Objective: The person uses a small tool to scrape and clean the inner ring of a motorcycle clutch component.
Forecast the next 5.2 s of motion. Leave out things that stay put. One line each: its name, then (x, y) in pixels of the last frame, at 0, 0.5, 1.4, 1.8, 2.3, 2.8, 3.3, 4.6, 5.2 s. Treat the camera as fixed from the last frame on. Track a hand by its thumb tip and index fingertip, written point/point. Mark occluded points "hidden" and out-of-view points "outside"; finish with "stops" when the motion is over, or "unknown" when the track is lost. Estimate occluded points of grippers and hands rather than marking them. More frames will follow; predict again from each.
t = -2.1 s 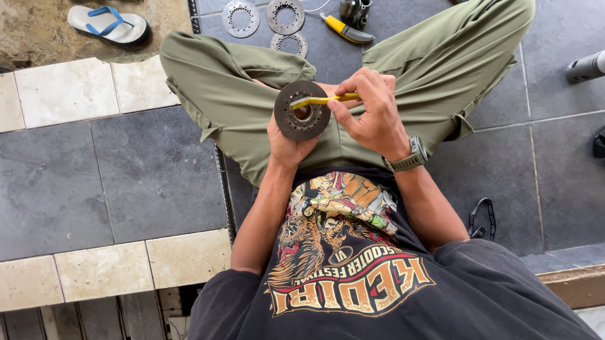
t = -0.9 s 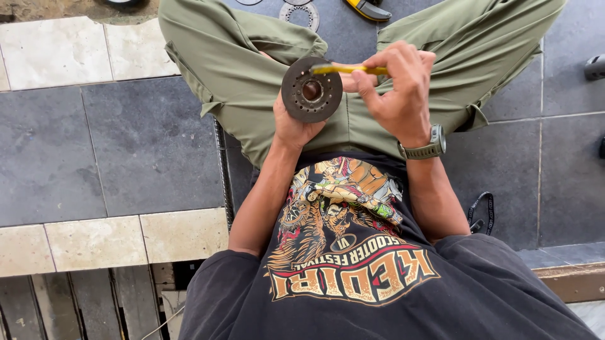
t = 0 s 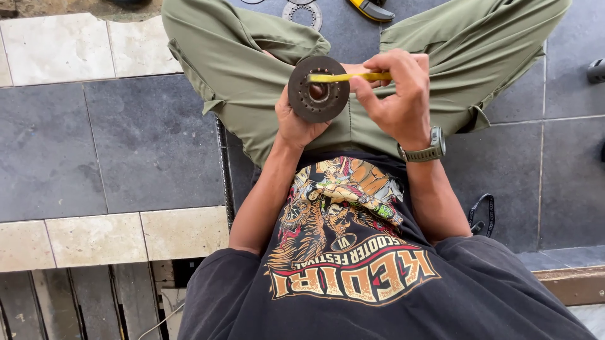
small yellow wire brush: (354, 76) (372, 54) (352, 77) (362, 64) (366, 65) (360, 66) (361, 67) (356, 72) (358, 72)
right hand: (353, 79)/(365, 68) (371, 58)/(386, 51) (347, 75)/(364, 73) (361, 64)/(375, 64) (369, 64)/(381, 64) (358, 68)/(374, 65) (362, 67)/(374, 69) (353, 76)/(369, 72) (353, 76)/(369, 73)

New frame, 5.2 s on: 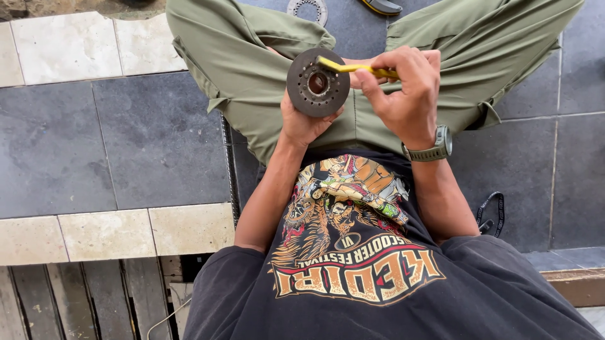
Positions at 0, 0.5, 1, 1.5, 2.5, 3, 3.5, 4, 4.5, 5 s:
small yellow wire brush: (360, 68) (373, 56) (363, 61) (369, 59) (359, 61) (351, 69) (356, 65) (354, 68) (355, 70) (362, 63)
left hand: (295, 74)/(322, 74) (291, 76)/(318, 77) (294, 76)/(320, 77) (297, 76)/(323, 77) (296, 73)/(321, 73) (297, 73)/(320, 72) (297, 72)/(321, 64) stops
right hand: (356, 72)/(372, 68) (372, 59)/(384, 56) (363, 65)/(376, 63) (368, 64)/(377, 58) (360, 70)/(365, 58) (353, 77)/(354, 64) (359, 71)/(360, 59) (354, 75)/(356, 63) (356, 76)/(358, 65) (364, 68)/(366, 59)

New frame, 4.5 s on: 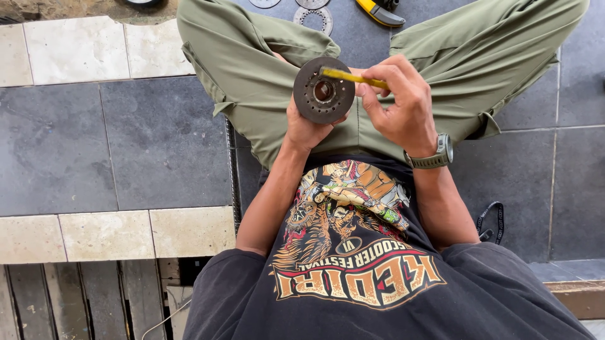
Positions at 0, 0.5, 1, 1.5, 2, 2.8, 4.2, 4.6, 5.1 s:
small yellow wire brush: (361, 79) (368, 73) (361, 83) (370, 73) (359, 78) (357, 79) (351, 84) (347, 89) (358, 80)
left hand: (304, 82)/(325, 71) (303, 83)/(326, 72) (304, 82)/(326, 72) (305, 84)/(325, 81) (306, 84)/(328, 75) (309, 88)/(333, 80) stops
right hand: (362, 86)/(364, 76) (369, 78)/(372, 69) (360, 90)/(364, 78) (372, 79)/(373, 70) (361, 84)/(362, 74) (358, 86)/(357, 74) (355, 91)/(353, 80) (351, 95)/(349, 82) (360, 86)/(360, 74)

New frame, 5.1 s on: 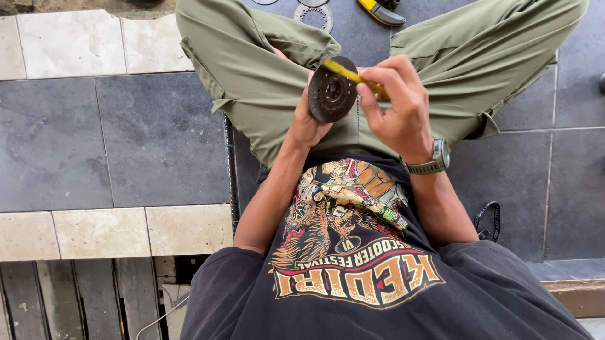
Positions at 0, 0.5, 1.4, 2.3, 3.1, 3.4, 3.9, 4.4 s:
small yellow wire brush: (358, 78) (339, 95) (361, 79) (356, 84) (362, 78) (357, 83) (353, 85) (351, 88)
left hand: (310, 84)/(333, 74) (308, 83)/(334, 75) (316, 82)/(333, 60) (323, 87)/(331, 57) (318, 87)/(333, 65) stops
right hand: (360, 85)/(360, 73) (343, 99)/(340, 92) (364, 89)/(365, 76) (360, 92)/(360, 80) (366, 87)/(367, 77) (361, 89)/(361, 80) (357, 95)/(358, 84) (356, 97)/(356, 88)

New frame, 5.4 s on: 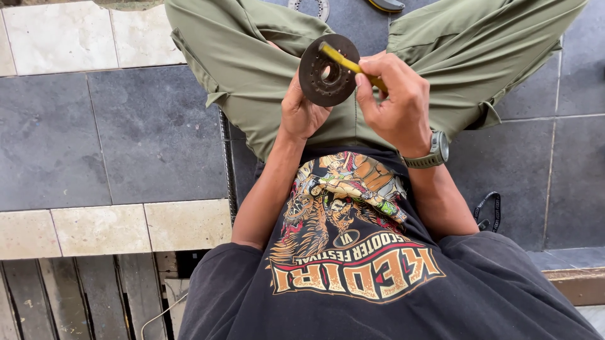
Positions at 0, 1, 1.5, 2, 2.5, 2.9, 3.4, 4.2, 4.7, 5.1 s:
small yellow wire brush: (355, 68) (346, 81) (344, 80) (348, 81) (347, 82) (353, 73) (355, 72) (345, 81) stops
left hand: (306, 74)/(322, 52) (304, 73)/(319, 53) (300, 73)/(317, 56) (301, 73)/(318, 60) (304, 75)/(314, 50) (307, 76)/(319, 54) (307, 77)/(318, 57) (298, 69)/(319, 58) (291, 66)/(318, 61) (303, 78)/(309, 73)
right hand: (360, 78)/(361, 70) (353, 90)/(352, 80) (351, 87)/(348, 77) (354, 88)/(353, 78) (354, 90)/(352, 80) (359, 82)/(359, 77) (360, 80)/(362, 75) (352, 89)/(351, 79) stops

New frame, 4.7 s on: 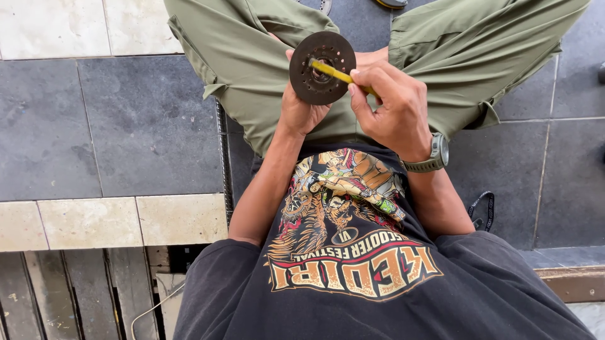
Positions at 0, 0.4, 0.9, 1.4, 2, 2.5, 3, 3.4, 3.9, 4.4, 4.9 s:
dark round metal clutch pulley with ring of holes: (322, 68) (325, 67) (325, 68) (325, 68) (329, 61) (333, 58) (328, 60) (329, 57) (332, 58) (334, 61) (334, 64)
small yellow wire brush: (348, 78) (349, 76) (348, 81) (367, 68) (359, 69) (376, 39) (365, 66) (359, 65) (360, 74) (373, 66) (372, 69)
left hand: (292, 60)/(321, 56) (303, 73)/(310, 67) (302, 73)/(321, 64) (302, 70)/(322, 61) (311, 69)/(317, 41) (311, 75)/(324, 39) (310, 70)/(317, 41) (313, 70)/(314, 26) (316, 75)/(315, 35) (312, 76)/(322, 38) (316, 71)/(325, 42)
right hand: (354, 88)/(354, 77) (356, 86)/(355, 77) (355, 91)/(354, 83) (370, 77)/(372, 71) (361, 79)/(360, 67) (379, 76)/(386, 43) (369, 76)/(367, 64) (370, 76)/(367, 65) (371, 83)/(368, 72) (376, 72)/(371, 67) (374, 71)/(369, 67)

